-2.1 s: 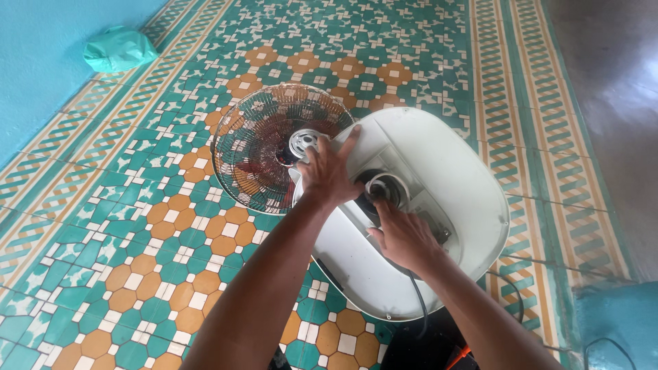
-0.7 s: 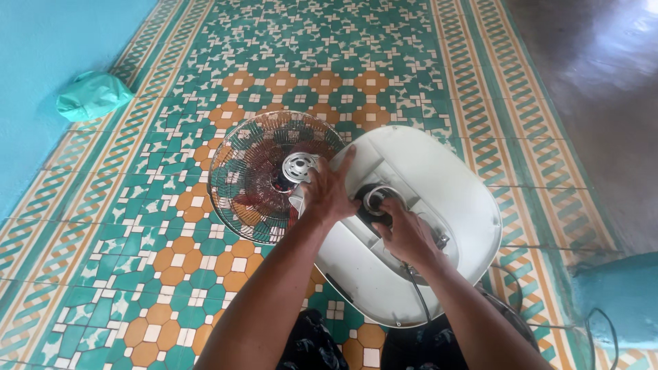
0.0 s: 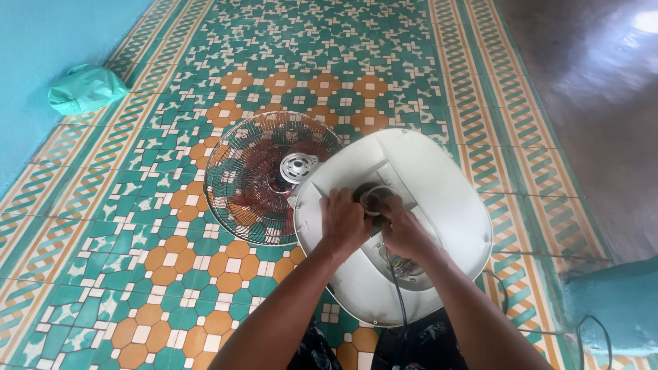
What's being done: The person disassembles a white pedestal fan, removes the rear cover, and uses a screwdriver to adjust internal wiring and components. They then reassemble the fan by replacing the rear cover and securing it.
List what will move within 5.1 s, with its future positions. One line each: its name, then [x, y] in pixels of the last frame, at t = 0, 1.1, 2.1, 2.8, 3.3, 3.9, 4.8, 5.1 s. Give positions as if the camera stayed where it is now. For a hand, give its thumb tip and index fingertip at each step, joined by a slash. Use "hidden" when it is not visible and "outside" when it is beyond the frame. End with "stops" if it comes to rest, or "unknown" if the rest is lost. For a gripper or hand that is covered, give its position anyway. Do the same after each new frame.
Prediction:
left hand: [368, 220]/[359, 216] [363, 216]/[359, 215] [364, 218]/[362, 219] [363, 223]/[359, 222] [372, 221]/[368, 220] [371, 219]/[368, 217] [402, 236]/[374, 207] [403, 236]/[374, 207]
right hand: [384, 221]/[386, 192] [389, 242]/[382, 202] [389, 243]/[381, 208] [390, 244]/[375, 208] [397, 213]/[397, 180] [395, 206]/[389, 194] [400, 202]/[391, 198] [402, 203]/[393, 198]

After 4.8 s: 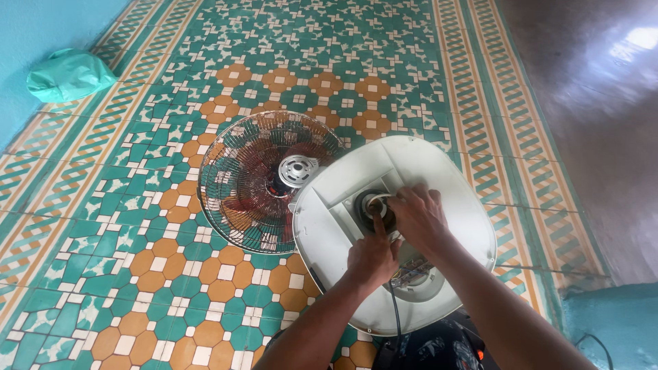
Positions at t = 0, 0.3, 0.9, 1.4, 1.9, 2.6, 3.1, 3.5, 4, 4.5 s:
white pedestal fan: [378, 221] [382, 221] [383, 220] [385, 219] [388, 222] [390, 220] [388, 220] [390, 224] stops
left hand: [399, 243]/[371, 211] [400, 243]/[371, 211] [401, 243]/[379, 219] [405, 244]/[379, 217] [408, 245]/[382, 209] [408, 246]/[385, 211] [377, 221]/[326, 172] [372, 222]/[322, 172] [367, 203]/[334, 170] [366, 203]/[336, 166]
right hand: [399, 208]/[390, 203] [401, 209]/[392, 203] [406, 209]/[398, 209] [412, 211]/[401, 210] [414, 210]/[405, 207] [409, 210]/[404, 209] [409, 209]/[404, 207] [410, 215]/[395, 203] [369, 260]/[374, 215] [363, 256]/[377, 221]

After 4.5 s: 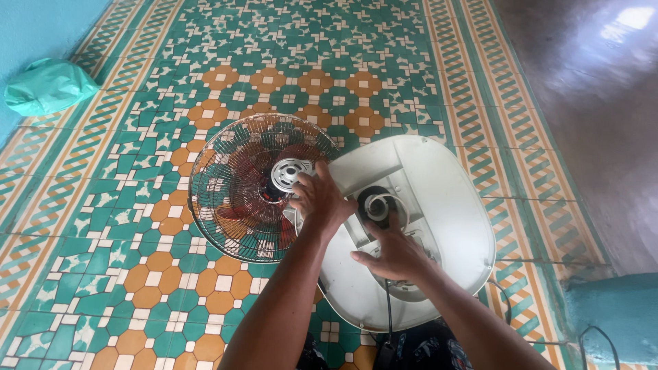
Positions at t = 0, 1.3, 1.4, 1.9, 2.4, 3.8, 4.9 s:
white pedestal fan: [382, 220] [384, 221] [385, 223] [381, 220] [381, 219] [368, 248] [376, 264]
left hand: [354, 203]/[322, 168] [356, 206]/[324, 168] [356, 205]/[324, 170] [353, 205]/[322, 171] [351, 204]/[313, 171] [379, 234]/[340, 161] [331, 277]/[286, 242]
right hand: [353, 256]/[367, 220] [367, 262]/[372, 214] [364, 260]/[367, 208] [372, 260]/[374, 210] [472, 220]/[467, 234] [450, 238]/[488, 193] [416, 263]/[423, 211]

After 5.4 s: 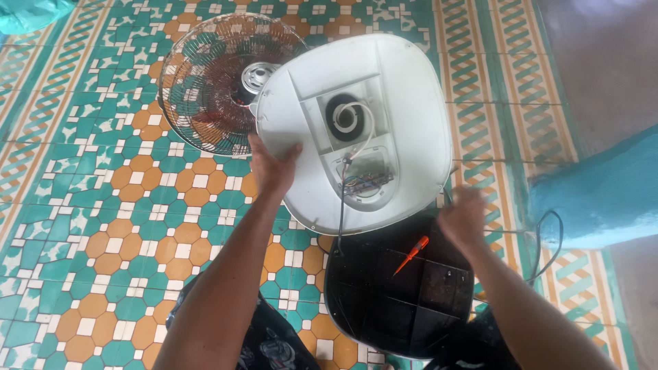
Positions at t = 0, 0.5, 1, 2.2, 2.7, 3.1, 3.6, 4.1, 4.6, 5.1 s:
white pedestal fan: [344, 128] [360, 135] [353, 129] [349, 129] [278, 109] [263, 102] [260, 105] [264, 109] [265, 105] [270, 98]
black plastic base cover: [399, 286] [399, 286] [400, 282] [485, 252] [425, 126] [379, 111] [364, 122] [363, 118] [372, 98] [382, 82]
orange screwdriver: [412, 254] [404, 259] [471, 256] [550, 192] [452, 265] [410, 257] [476, 202] [469, 144] [476, 151] [484, 128]
left hand: [300, 148]/[269, 140] [315, 158]/[272, 146] [309, 155]/[270, 147] [286, 149]/[293, 151] [280, 170]/[299, 162] [282, 169]/[288, 162] [273, 171]/[279, 168] [275, 151]/[275, 153] [304, 105]/[293, 109] [267, 82]/[272, 94]
right hand: [454, 205]/[455, 189] [413, 264]/[406, 252] [459, 255]/[468, 240] [490, 227]/[487, 233] [435, 218]/[437, 236] [393, 213]/[369, 234] [470, 181]/[455, 190] [459, 122]/[458, 143] [455, 134]/[470, 130] [460, 107]/[463, 110]

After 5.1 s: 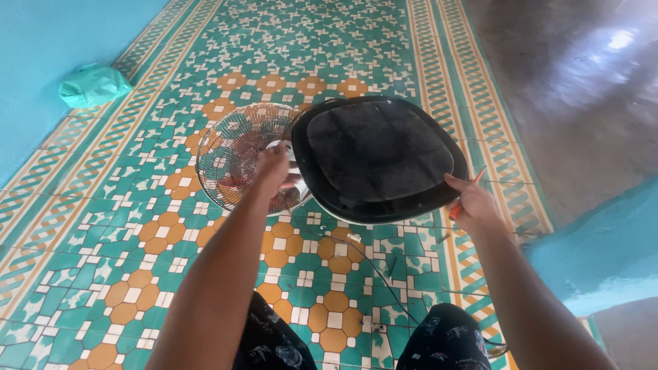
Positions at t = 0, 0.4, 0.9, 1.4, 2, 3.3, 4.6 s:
black plastic base cover: [378, 158] [382, 168] [359, 168] [357, 176] [354, 187] [364, 202] [358, 175]
orange screwdriver: [465, 197] [458, 213] [454, 202] [451, 197] [441, 181] [456, 216] [426, 254]
left hand: [282, 146]/[285, 156] [305, 166]/[301, 168] [301, 164]/[291, 168] [303, 166]/[277, 170] [299, 179]/[270, 196] [317, 215]/[288, 225] [390, 254]/[378, 205]
right hand: [448, 176]/[451, 178] [444, 194]/[449, 193] [430, 188]/[437, 195] [428, 181]/[432, 186] [426, 172]/[432, 183] [438, 204]/[443, 227] [453, 220]/[424, 217]

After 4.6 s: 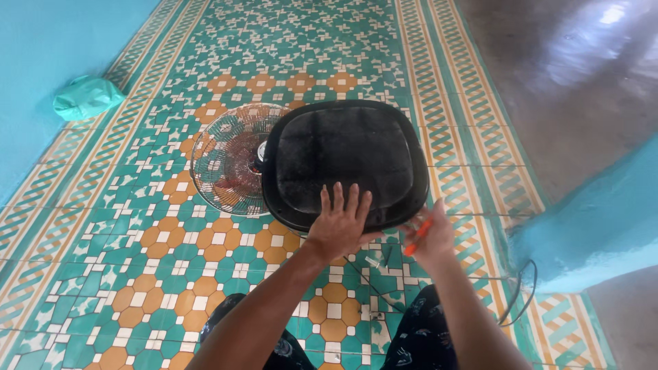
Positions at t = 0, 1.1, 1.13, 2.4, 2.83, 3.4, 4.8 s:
white pedestal fan: [257, 157] [250, 156] [250, 156] [248, 153] [247, 155] [231, 151] [279, 156]
black plastic base cover: [344, 164] [335, 152] [335, 152] [332, 153] [335, 160] [332, 179] [348, 247]
orange screwdriver: [417, 236] [386, 216] [386, 216] [381, 215] [410, 199] [437, 198] [445, 240]
left hand: [381, 239]/[366, 193] [370, 210]/[351, 174] [370, 210]/[351, 174] [365, 212]/[346, 176] [367, 230]/[352, 186] [252, 174]/[246, 211] [251, 245]/[255, 251]
right hand: [441, 201]/[413, 201] [384, 218]/[373, 219] [384, 217]/[373, 218] [381, 218]/[375, 215] [401, 170]/[399, 189] [425, 158]/[422, 186] [421, 237]/[420, 240]

